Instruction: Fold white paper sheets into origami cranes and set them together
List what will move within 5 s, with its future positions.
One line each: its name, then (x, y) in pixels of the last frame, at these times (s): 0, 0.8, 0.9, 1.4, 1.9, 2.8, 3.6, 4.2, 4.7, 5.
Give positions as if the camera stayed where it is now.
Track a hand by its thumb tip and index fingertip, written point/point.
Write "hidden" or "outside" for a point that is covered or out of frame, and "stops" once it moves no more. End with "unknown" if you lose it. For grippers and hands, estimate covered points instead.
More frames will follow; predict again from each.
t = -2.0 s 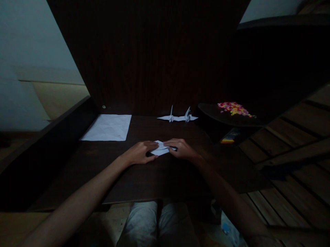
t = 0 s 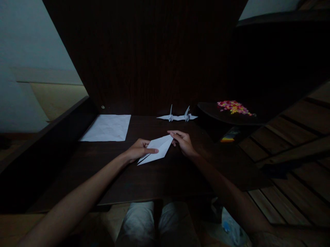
left hand: (160, 152)/(159, 150) (160, 148)/(161, 152) (160, 148)/(161, 151) (153, 149)/(152, 145) (156, 151)/(157, 150) (157, 152)/(159, 151) (157, 153)/(160, 152) (158, 153)/(160, 144) (155, 149)/(158, 140) (155, 149)/(158, 139)
right hand: (170, 134)/(167, 133) (160, 148)/(156, 143) (161, 148)/(157, 142) (160, 147)/(158, 143) (160, 148)/(158, 143) (164, 148)/(160, 150) (162, 153)/(159, 151) (161, 149)/(161, 146) (161, 148)/(163, 141) (161, 147)/(162, 141)

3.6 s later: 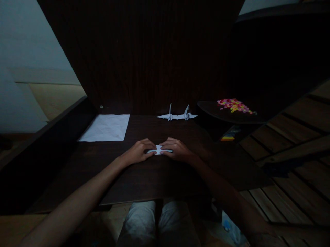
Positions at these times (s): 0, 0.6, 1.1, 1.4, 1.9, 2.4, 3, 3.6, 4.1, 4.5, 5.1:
left hand: (156, 153)/(159, 152) (157, 152)/(159, 144) (154, 149)/(157, 139) (154, 149)/(157, 139) (154, 147)/(155, 138) (153, 149)/(157, 148) (152, 149)/(157, 146) (154, 145)/(153, 145) (154, 147)/(156, 146) (154, 148)/(151, 146) (152, 147)/(150, 145)
right hand: (162, 153)/(159, 151) (161, 148)/(161, 145) (160, 147)/(163, 140) (160, 147)/(161, 140) (160, 146)/(161, 141) (162, 149)/(159, 149) (163, 148)/(159, 145) (161, 145)/(161, 140) (160, 148)/(158, 148) (160, 155)/(156, 152) (158, 155)/(155, 152)

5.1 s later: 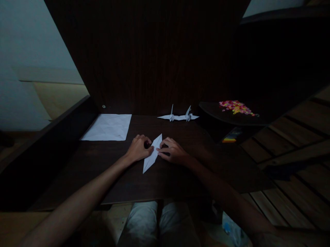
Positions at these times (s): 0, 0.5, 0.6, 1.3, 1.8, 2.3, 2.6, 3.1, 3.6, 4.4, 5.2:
partly folded white origami paper: (154, 152) (154, 150) (154, 150) (157, 148) (158, 148) (159, 148) (158, 147) (154, 141) (159, 146) stops
left hand: (153, 147)/(151, 145) (153, 148)/(156, 144) (154, 148)/(156, 142) (157, 150)/(160, 144) (157, 154)/(160, 152) (157, 154)/(160, 151) (156, 152)/(158, 150) (155, 141)/(153, 138) (160, 144)/(160, 143) (160, 145)/(162, 144) (159, 146)/(160, 143)
right hand: (159, 155)/(156, 153) (159, 153)/(158, 152) (160, 153)/(158, 152) (159, 153)/(158, 152) (162, 152)/(159, 151) (161, 152)/(157, 147) (161, 149)/(157, 145) (167, 141)/(171, 136) (161, 145)/(161, 146) (164, 142)/(171, 141) (165, 145)/(166, 144)

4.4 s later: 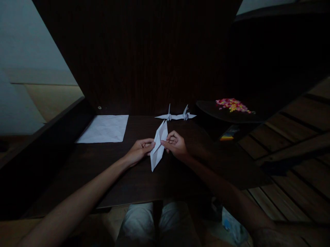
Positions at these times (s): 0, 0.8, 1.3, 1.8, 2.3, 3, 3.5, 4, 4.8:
partly folded white origami paper: (159, 145) (158, 146) (157, 147) (156, 146) (158, 151) (156, 166) (155, 169) (156, 161) (155, 149)
left hand: (158, 145)/(160, 144) (156, 146)/(157, 143) (159, 147)/(157, 145) (158, 146)/(151, 141) (160, 146)/(158, 149) (161, 166)/(162, 164) (161, 169)/(160, 167) (161, 158)/(164, 155) (157, 144)/(156, 143)
right hand: (162, 142)/(169, 141) (163, 145)/(164, 144) (160, 148)/(165, 146) (160, 145)/(167, 140) (160, 142)/(164, 142) (160, 144)/(163, 153) (165, 136)/(166, 151) (159, 144)/(164, 154) (158, 146)/(162, 146)

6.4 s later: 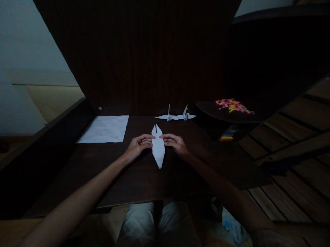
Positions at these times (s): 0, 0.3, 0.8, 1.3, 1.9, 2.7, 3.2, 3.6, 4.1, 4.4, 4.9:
partly folded white origami paper: (158, 145) (158, 146) (158, 145) (158, 146) (157, 148) (155, 152) (155, 160) (157, 162) (155, 156) (156, 156) (160, 153)
left hand: (153, 145)/(155, 139) (153, 146)/(154, 139) (156, 146)/(154, 139) (157, 145)/(155, 143) (156, 143)/(156, 135) (156, 144)/(158, 136) (158, 146)/(161, 142) (161, 153)/(163, 143) (156, 143)/(156, 135) (156, 141)/(154, 133) (159, 147)/(157, 144)
right hand: (164, 144)/(161, 138) (164, 145)/(161, 138) (165, 147)/(161, 139) (162, 144)/(162, 143) (161, 143)/(162, 135) (160, 142)/(160, 146) (161, 140)/(159, 145) (161, 140)/(160, 147) (158, 148)/(161, 152) (158, 146)/(163, 152) (161, 142)/(165, 148)

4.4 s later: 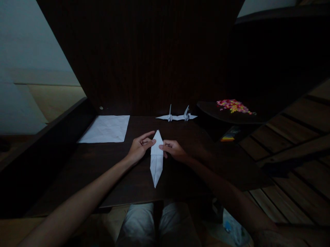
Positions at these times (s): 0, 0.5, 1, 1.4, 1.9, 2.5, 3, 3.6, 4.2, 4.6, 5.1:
partly folded white origami paper: (157, 156) (161, 153) (159, 150) (158, 147) (156, 148) (157, 150) (156, 146) (156, 145) (158, 147) (160, 143) (157, 137)
left hand: (157, 142)/(155, 133) (160, 147)/(158, 144) (159, 147)/(157, 139) (158, 145)/(155, 138) (156, 143)/(159, 141) (158, 146)/(159, 141) (158, 144)/(157, 137) (156, 141)/(159, 139) (155, 142)/(153, 137) (156, 147)/(157, 139) (157, 143)/(156, 145)
right hand: (159, 147)/(164, 152) (162, 143)/(166, 148) (160, 144)/(164, 148) (162, 144)/(162, 140) (162, 145)/(156, 139) (162, 146)/(156, 140) (161, 145)/(163, 144) (161, 144)/(164, 140) (164, 145)/(161, 144) stops

